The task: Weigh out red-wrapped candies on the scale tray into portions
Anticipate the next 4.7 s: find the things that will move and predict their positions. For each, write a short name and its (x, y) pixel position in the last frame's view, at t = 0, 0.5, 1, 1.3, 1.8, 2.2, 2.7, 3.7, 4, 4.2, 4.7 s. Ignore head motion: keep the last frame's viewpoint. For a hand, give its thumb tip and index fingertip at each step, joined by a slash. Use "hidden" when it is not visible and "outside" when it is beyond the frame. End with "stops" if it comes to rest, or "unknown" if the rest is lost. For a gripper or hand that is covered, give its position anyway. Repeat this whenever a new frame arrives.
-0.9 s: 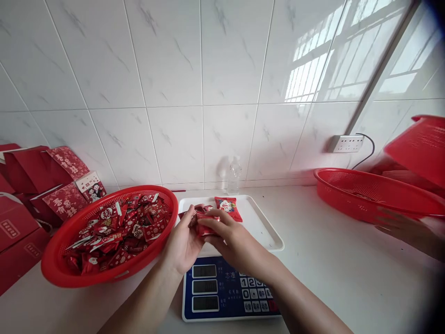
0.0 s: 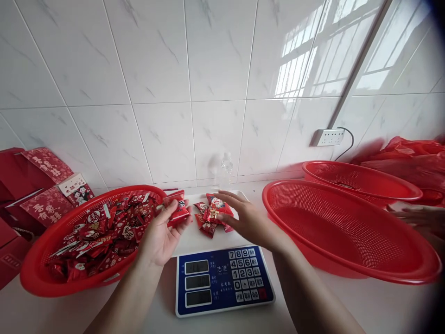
handful of red-wrapped candies: (177, 210) (166, 206) (172, 207) (174, 209) (177, 210) (177, 210) (177, 210) (164, 209) (170, 209) (179, 212) (192, 223)
pair of dark red candy packets: (218, 216) (214, 215) (262, 191) (278, 205) (312, 233) (312, 233) hidden hidden hidden hidden hidden
bright red candy packet: (217, 201) (217, 201) (217, 201) (217, 201) (217, 201) (235, 188) hidden hidden hidden hidden hidden
small cluster of dark red candies: (205, 221) (205, 221) (205, 221) (205, 221) (205, 221) (205, 221) (205, 221) (204, 216) (252, 190) hidden hidden
left hand: (178, 204)/(179, 199) (166, 200)/(169, 194) (172, 203)/(175, 197) (175, 203)/(178, 197) (176, 204)/(180, 199) (177, 205)/(181, 199) (177, 204)/(181, 199) (166, 201)/(168, 196) (173, 203)/(175, 198) (183, 208)/(185, 200) (203, 217)/(202, 212)
right hand: (217, 219)/(211, 198) (227, 220)/(212, 214) (269, 182)/(266, 181) (295, 176)/(293, 169) (218, 222)/(207, 216) (238, 193)/(230, 189) (250, 190)/(252, 176) (200, 217)/(202, 215) (250, 191)/(249, 192) (274, 200)/(271, 195) (198, 207)/(202, 214)

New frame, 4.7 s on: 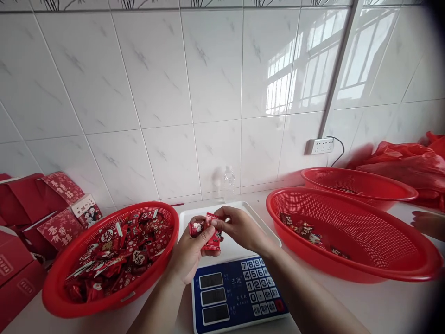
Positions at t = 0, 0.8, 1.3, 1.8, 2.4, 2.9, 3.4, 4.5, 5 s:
handful of red-wrapped candies: (207, 233) (209, 226) (217, 227) (223, 229) stops
left hand: (216, 226)/(213, 223) (214, 228)/(211, 222) (208, 230)/(202, 216) (218, 228)/(209, 214) (209, 238)/(213, 233) (216, 242)/(219, 233) unknown
right hand: (211, 218)/(214, 225) (225, 223)/(219, 222) (228, 223)/(225, 224) (218, 228)/(212, 225) (233, 231)/(225, 231) (229, 238)/(217, 233) (225, 238)/(214, 233) (235, 227)/(226, 218) (235, 228)/(226, 219)

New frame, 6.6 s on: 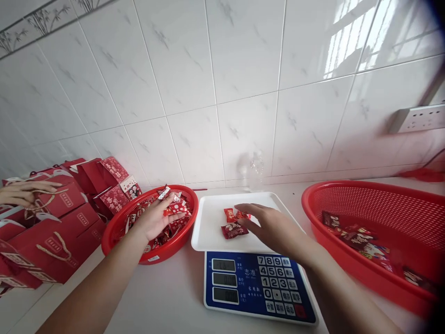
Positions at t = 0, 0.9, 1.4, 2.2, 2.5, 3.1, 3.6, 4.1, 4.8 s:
bunch of red patterned candy packets: (175, 206) (204, 197) (232, 212) (213, 198) (240, 217) hidden hidden hidden hidden
few small red-wrapped candies: hidden hidden hidden hidden hidden (230, 215) (276, 191) (300, 186) (312, 183)
left hand: (176, 196)/(177, 196) (210, 192)/(208, 190) (247, 221)/(243, 210) (223, 198)/(225, 200) (244, 218)/(244, 226) (227, 211)/(230, 188) (205, 198)/(208, 187) (168, 212)/(169, 212) (264, 238)/(260, 208)
right hand: (241, 218)/(234, 211) (263, 222)/(257, 213) (237, 212)/(241, 216) (260, 207)/(256, 198) (240, 213)/(236, 207) (235, 205)/(227, 210) (276, 182)/(275, 187) (303, 172)/(297, 181) (318, 167)/(304, 183)

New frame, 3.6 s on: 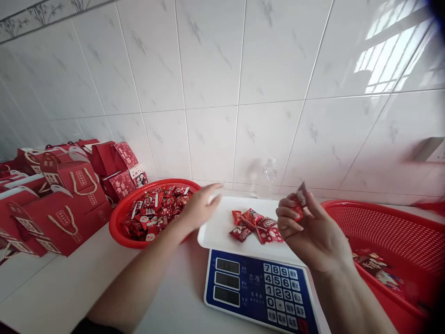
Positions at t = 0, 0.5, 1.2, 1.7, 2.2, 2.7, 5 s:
few small red-wrapped candies: (298, 200) (329, 198) (345, 197) (339, 197) (338, 195) (320, 198) (317, 198)
left hand: (219, 196)/(222, 186) (175, 204)/(177, 204) (275, 245)/(272, 215) (272, 223)/(270, 210) (178, 227)/(182, 208) (165, 241)/(176, 221) unknown
right hand: (300, 191)/(299, 196) (334, 185)/(327, 193) (354, 181)/(335, 196) (352, 181)/(335, 195) (346, 183)/(336, 191) (328, 186)/(319, 193) (323, 185)/(315, 195)

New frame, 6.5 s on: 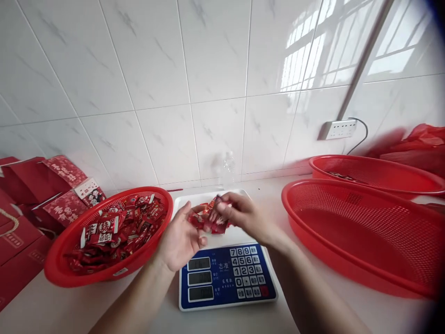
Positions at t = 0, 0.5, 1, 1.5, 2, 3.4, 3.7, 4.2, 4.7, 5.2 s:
red plastic colander basket: (369, 234) (369, 234) (369, 234) (372, 234) (317, 210) stops
few small red-wrapped candies: (218, 212) (196, 211) (179, 211) (161, 211) (147, 209) (147, 209) (148, 209) (151, 208) (160, 210) (181, 213)
pile of red candy packets: (215, 215) (215, 215) (215, 215) (215, 215) (215, 215) (235, 182) (274, 187) (287, 210) stops
orange and dark red candy pair: hidden hidden hidden (195, 213) (195, 213) (195, 213) (195, 213) (189, 206) (217, 206) hidden
left hand: (193, 204)/(203, 209) (205, 206)/(202, 203) (198, 211)/(210, 203) (169, 197)/(174, 198) (158, 196)/(164, 194) (158, 195)/(164, 194) (159, 195)/(165, 195) (160, 193)/(166, 195) (167, 195)/(173, 196) (185, 201)/(190, 203)
right hand: (219, 202)/(220, 210) (219, 199)/(213, 187) (188, 230)/(181, 210) (287, 217)/(289, 202) (253, 208)/(256, 195) (238, 184)/(242, 184) (271, 186)/(275, 184) (192, 221)/(191, 205) (218, 205)/(224, 205) (261, 200)/(260, 190)

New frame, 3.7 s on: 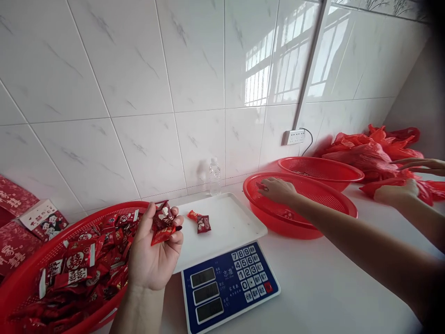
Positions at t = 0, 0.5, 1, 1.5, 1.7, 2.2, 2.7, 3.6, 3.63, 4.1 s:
few small red-wrapped candies: (164, 224) (165, 222) (173, 223) (187, 224) (196, 228) (208, 219) (210, 224) stops
pile of red candy packets: (263, 187) (279, 206) stops
orange and dark red candy pair: (200, 221) (193, 216) (222, 212) hidden hidden hidden hidden hidden hidden hidden
left hand: (158, 208)/(167, 208) (158, 207)/(168, 208) (165, 208)/(175, 208) (182, 212)/(188, 214) (185, 213)/(190, 213) (195, 212)/(194, 202) (191, 209)/(191, 201) (106, 292)/(122, 252) (108, 291)/(123, 251) (128, 244)/(127, 241)
right hand: (257, 188)/(259, 185) (190, 233)/(185, 216) (215, 211)/(219, 211) (252, 201)/(249, 192) (213, 228)/(205, 211) (215, 220)/(214, 220) (206, 237)/(197, 230) (222, 222)/(214, 213) stops

